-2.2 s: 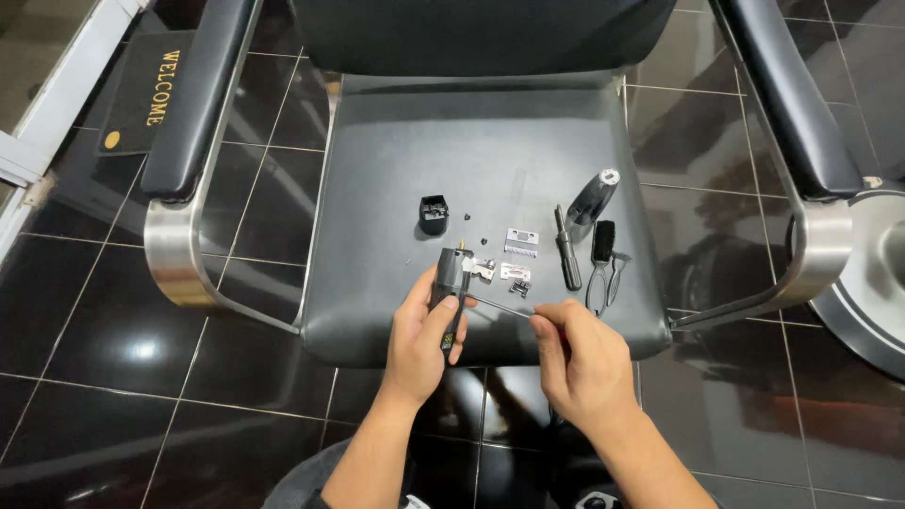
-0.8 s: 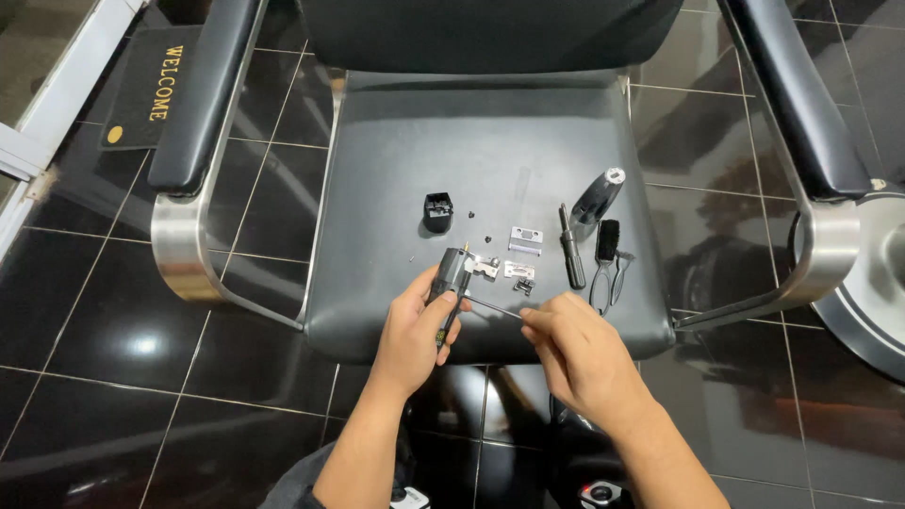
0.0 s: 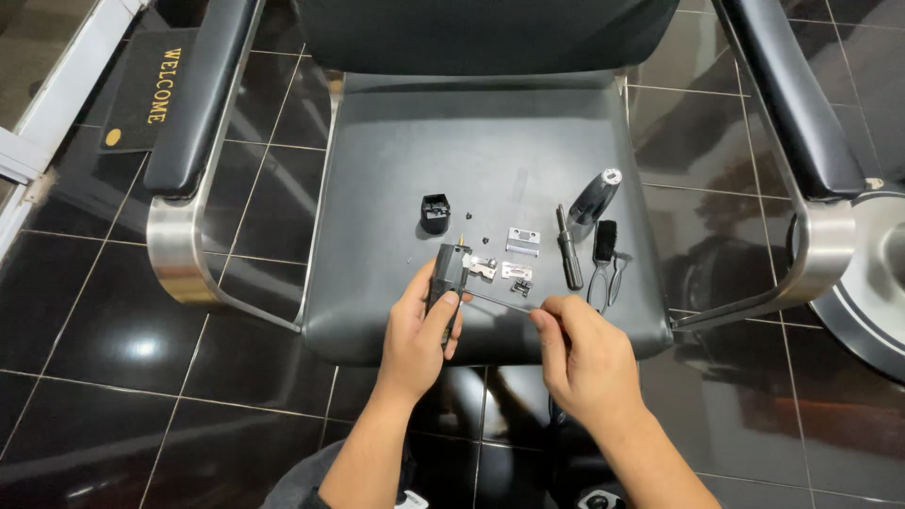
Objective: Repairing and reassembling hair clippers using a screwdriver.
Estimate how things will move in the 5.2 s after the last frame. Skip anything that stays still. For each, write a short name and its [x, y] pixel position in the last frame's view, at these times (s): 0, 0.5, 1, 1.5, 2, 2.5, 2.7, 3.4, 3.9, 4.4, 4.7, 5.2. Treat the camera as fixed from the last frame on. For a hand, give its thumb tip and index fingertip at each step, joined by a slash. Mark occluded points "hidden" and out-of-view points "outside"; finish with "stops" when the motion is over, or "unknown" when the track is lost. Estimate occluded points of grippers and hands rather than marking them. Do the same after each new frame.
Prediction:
right hand: [538, 313]/[544, 315] [538, 314]/[542, 307] [533, 320]/[540, 307] [535, 322]/[539, 310] [541, 308]/[550, 317] [532, 315]/[545, 312] [529, 318]/[541, 311] [527, 321]/[536, 310] [534, 325]/[533, 313] [533, 323]/[541, 296] [539, 312]/[542, 304] [531, 319]/[545, 308]

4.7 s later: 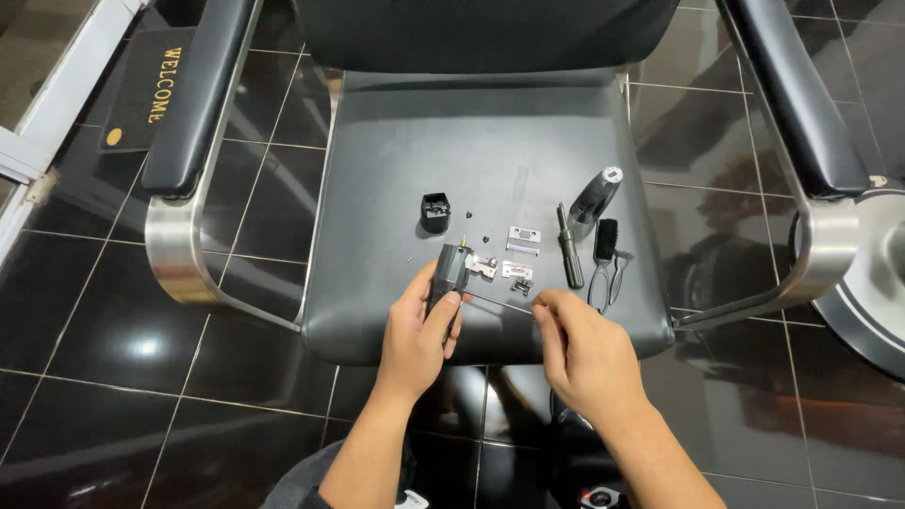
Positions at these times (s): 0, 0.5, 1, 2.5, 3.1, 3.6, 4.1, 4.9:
right hand: [538, 310]/[541, 302] [530, 317]/[544, 306] [528, 321]/[541, 304] [535, 328]/[538, 319] [536, 312]/[545, 302] [531, 318]/[552, 300] stops

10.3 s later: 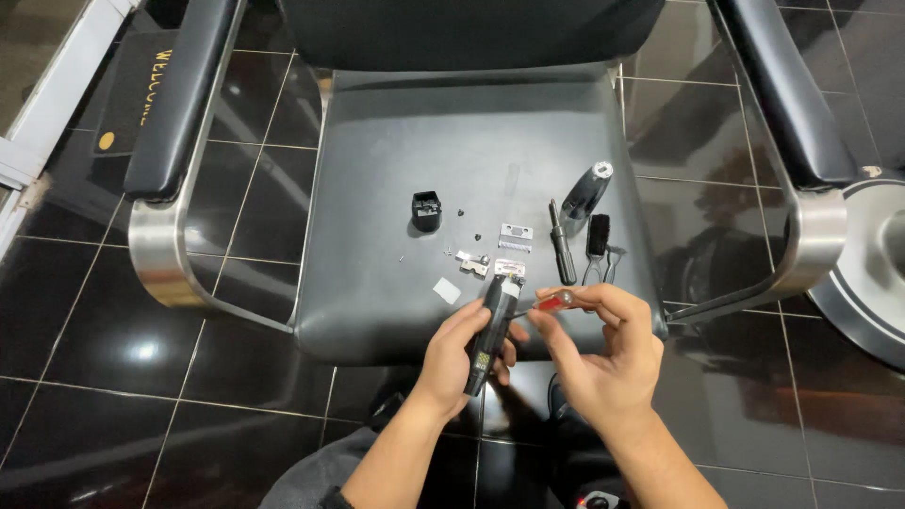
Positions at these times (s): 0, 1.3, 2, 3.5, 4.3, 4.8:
right hand: [538, 315]/[582, 289] [559, 309]/[560, 279] [556, 311]/[562, 288] [556, 312]/[559, 289] stops

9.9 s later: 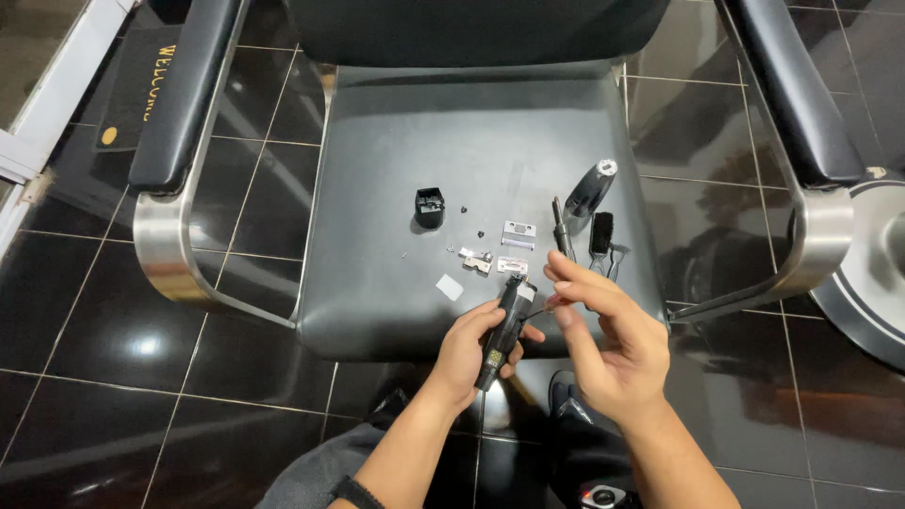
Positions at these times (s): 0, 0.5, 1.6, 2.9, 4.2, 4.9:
black hair clipper body: [503, 331] [503, 330] [439, 284] [418, 280] [448, 265] [452, 264]
left hand: [497, 309]/[530, 305] [497, 308]/[528, 306] [413, 272]/[438, 255] [389, 260]/[418, 241] [395, 265]/[392, 211] [414, 273]/[380, 208]
right hand: [563, 306]/[563, 283] [570, 304]/[564, 279] [461, 310]/[451, 325] [428, 317]/[441, 272] [454, 301]/[471, 267] [455, 300]/[472, 265]

